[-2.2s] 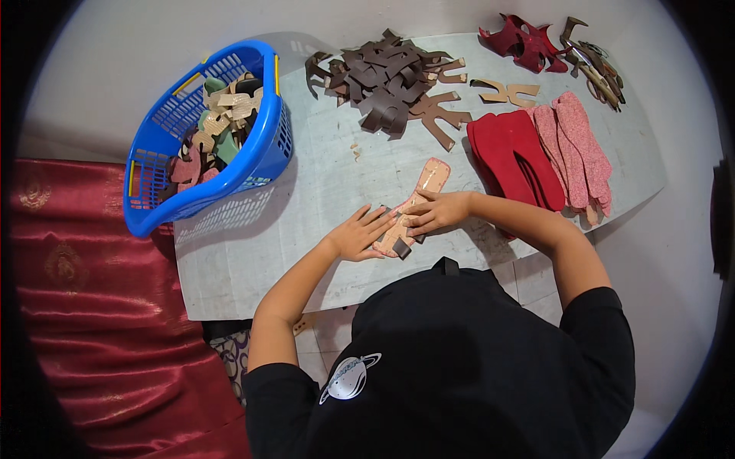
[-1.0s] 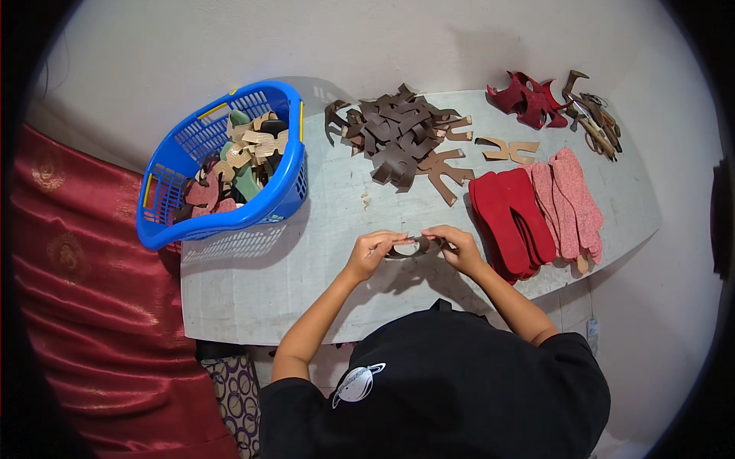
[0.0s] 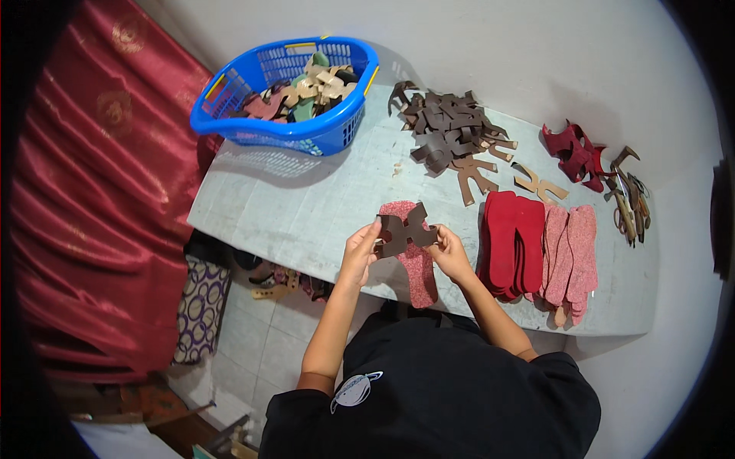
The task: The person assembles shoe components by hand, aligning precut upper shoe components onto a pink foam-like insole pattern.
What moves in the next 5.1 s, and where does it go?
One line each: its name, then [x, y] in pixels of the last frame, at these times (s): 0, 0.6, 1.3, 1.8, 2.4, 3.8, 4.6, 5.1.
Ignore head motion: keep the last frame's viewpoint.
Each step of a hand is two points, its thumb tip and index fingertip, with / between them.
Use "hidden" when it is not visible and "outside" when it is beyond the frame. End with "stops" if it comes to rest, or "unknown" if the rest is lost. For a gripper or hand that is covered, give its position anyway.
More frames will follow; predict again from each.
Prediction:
pink insole with brown strap attached: [411, 250] [393, 280] [332, 238] [256, 146] [261, 100] [269, 108] stops
left hand: [378, 226]/[387, 228] [353, 255]/[361, 258] [300, 212]/[309, 219] [225, 131]/[236, 134] [221, 100]/[220, 101] [328, 131]/[324, 120] [519, 289]/[535, 273] [524, 289]/[538, 276]
right hand: [422, 245]/[421, 232] [401, 271]/[395, 260] [345, 227]/[342, 222] [291, 170]/[291, 161] [281, 103]/[284, 100] [355, 128]/[356, 118] [533, 307]/[538, 303] [558, 290]/[574, 287]

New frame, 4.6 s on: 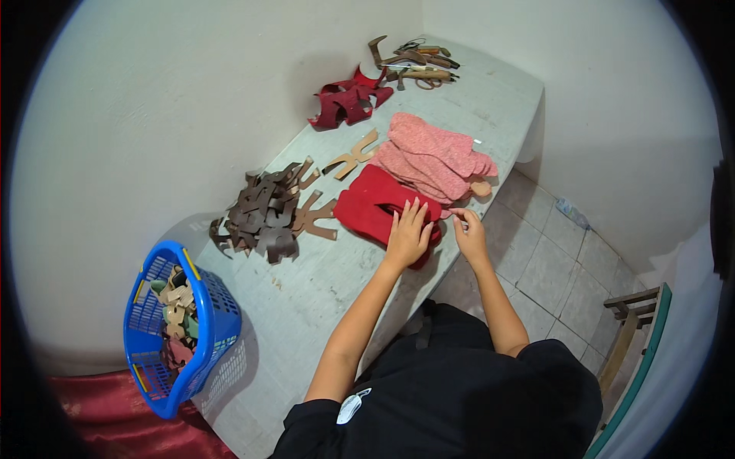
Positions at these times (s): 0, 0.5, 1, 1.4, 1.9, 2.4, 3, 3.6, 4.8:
pink speckled insole with tan underside: [436, 142] [434, 146] [432, 148] [377, 188] [321, 263] [322, 282] [323, 281] [324, 276] [289, 272]
brown H-shaped shoe upper: [310, 218] [310, 218] [310, 218] [310, 218] [310, 218] [310, 218] [310, 218] [302, 215] [303, 239]
left hand: [431, 227]/[424, 205] [434, 220]/[428, 202] [430, 220]/[424, 204] [385, 216]/[382, 197] [333, 254]/[330, 249] [324, 272]/[325, 265] [326, 270]/[328, 264] [328, 265]/[330, 260] [305, 251]/[291, 248]
right hand: [454, 219]/[453, 211] [454, 182]/[459, 164] [450, 179]/[456, 161] [414, 221]/[419, 198] [389, 266]/[380, 248] [350, 252]/[343, 242] [317, 207]/[310, 198] [296, 196]/[299, 192] [342, 210]/[336, 207]

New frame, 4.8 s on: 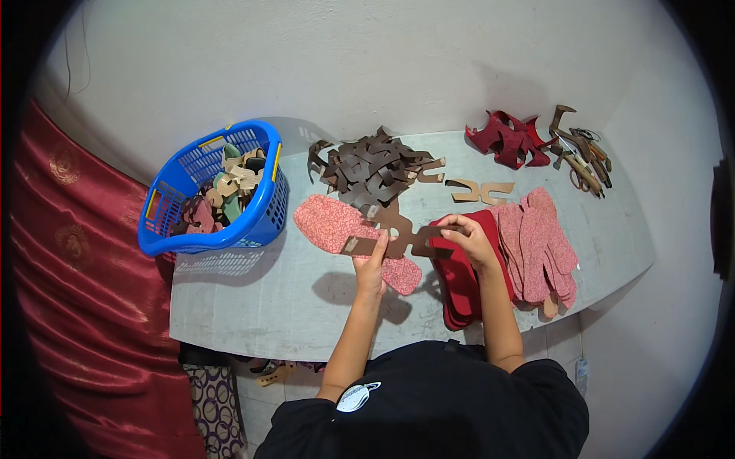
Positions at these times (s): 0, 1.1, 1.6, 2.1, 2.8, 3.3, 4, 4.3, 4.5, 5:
pink speckled insole with tan underside: [356, 241] [399, 266] [404, 261] [417, 283] [420, 295] stops
brown H-shaped shoe upper: [397, 234] [437, 286] [468, 265] [453, 265] [434, 273] stops
left hand: [385, 238]/[374, 224] [412, 253]/[418, 246] [384, 254]/[415, 258] [400, 271]/[427, 278] [420, 286]/[425, 276] [429, 283]/[431, 272] [424, 278]/[427, 266] [417, 274]/[421, 266] [424, 279]/[423, 269] unknown
right hand: [444, 233]/[440, 225] [451, 287]/[439, 281] [472, 262]/[471, 252] [460, 265]/[461, 257] [437, 271]/[441, 259] [442, 268]/[446, 255] [452, 262]/[463, 243] [466, 265]/[480, 245] [461, 270]/[472, 244] [465, 269]/[466, 249]

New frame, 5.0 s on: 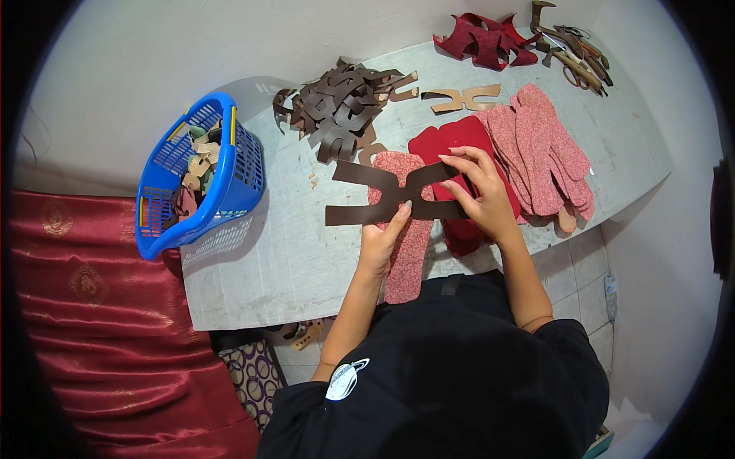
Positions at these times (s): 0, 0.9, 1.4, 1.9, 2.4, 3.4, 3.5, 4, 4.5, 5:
pink speckled insole with tan underside: [402, 222] [402, 215] [407, 264] [420, 281] [428, 290] [425, 288] [427, 285] [422, 283] [417, 276] [386, 260]
brown H-shaped shoe upper: [402, 193] [397, 218] [388, 279] [396, 298] [404, 310] [401, 308] [402, 305] [400, 305] [397, 296] [403, 289]
right hand: [451, 186]/[446, 161] [444, 221]/[464, 180] [449, 264]/[456, 220] [447, 285]/[444, 251] [455, 290]/[453, 260] [447, 297]/[449, 281] [442, 292]/[445, 280] [438, 289]/[447, 281] [437, 283]/[443, 269] [442, 264]/[448, 253]

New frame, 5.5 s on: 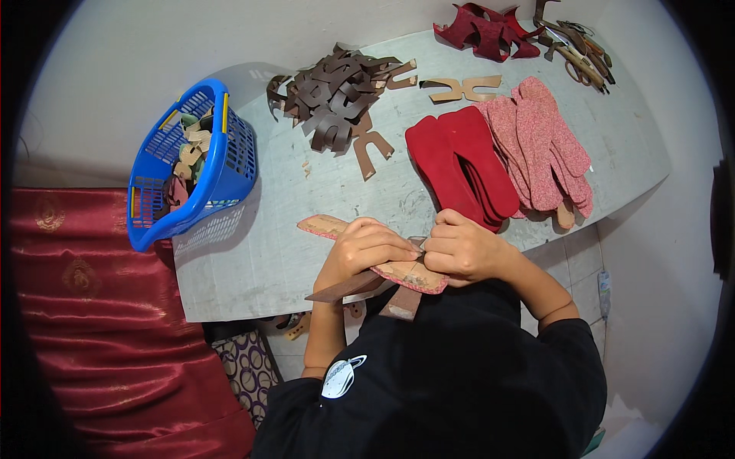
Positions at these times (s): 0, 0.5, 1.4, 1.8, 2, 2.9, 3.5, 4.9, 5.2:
pink speckled insole with tan underside: [379, 255] [385, 260] [407, 241] [404, 224] [406, 219] [417, 222] [419, 234] [411, 228] [407, 211]
brown H-shaped shoe upper: [393, 285] [386, 281] [386, 240] [378, 232] [374, 238] [414, 248] [421, 267] [414, 265] [412, 255]
left hand: [403, 270]/[409, 254] [396, 279]/[402, 260] [392, 228]/[355, 204] [386, 236]/[335, 214] [383, 236]/[326, 213] [402, 271]/[393, 257] [401, 283]/[403, 272] [394, 289]/[390, 288] [398, 276]/[399, 273]
right hand: [434, 274]/[438, 263] [426, 286]/[433, 264] [423, 275]/[436, 258] [427, 249]/[430, 239] [432, 240]/[434, 233] [442, 256]/[439, 252] [444, 268]/[443, 268] [440, 279]/[439, 275] [438, 262]/[430, 259]

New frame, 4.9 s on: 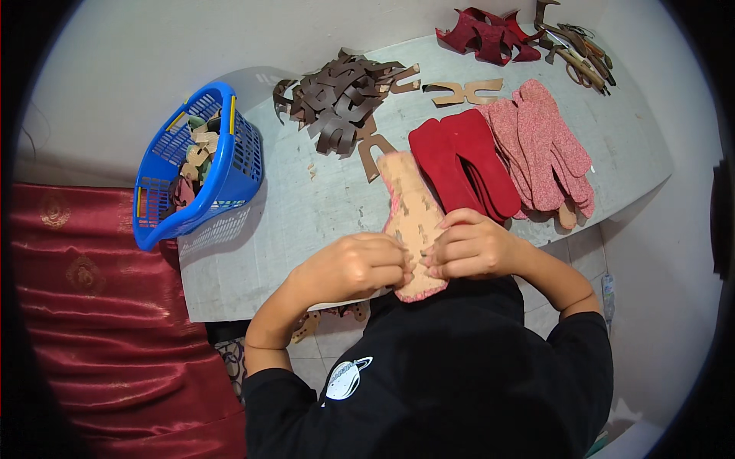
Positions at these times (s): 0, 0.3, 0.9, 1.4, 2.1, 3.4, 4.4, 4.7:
pink speckled insole with tan underside: [413, 225] [409, 208] [443, 175] [429, 189] [420, 189] [402, 189] [400, 180] [406, 180]
brown H-shaped shoe upper: [416, 262] [414, 251] [427, 218] [414, 228] [414, 231] [401, 231] [404, 230] [406, 233]
left hand: [396, 285]/[393, 284] [400, 271]/[401, 269] [345, 256]/[330, 221] [352, 212]/[389, 200] [389, 219]/[398, 208] [382, 215]/[374, 198] [384, 221]/[364, 203] [391, 227]/[369, 211]
right hand: [441, 275]/[440, 272] [439, 258]/[431, 255] [448, 239]/[448, 238] [441, 255]/[435, 247] [436, 256]/[426, 249] [438, 257]/[421, 246] [469, 222]/[436, 200] [464, 230]/[433, 200]

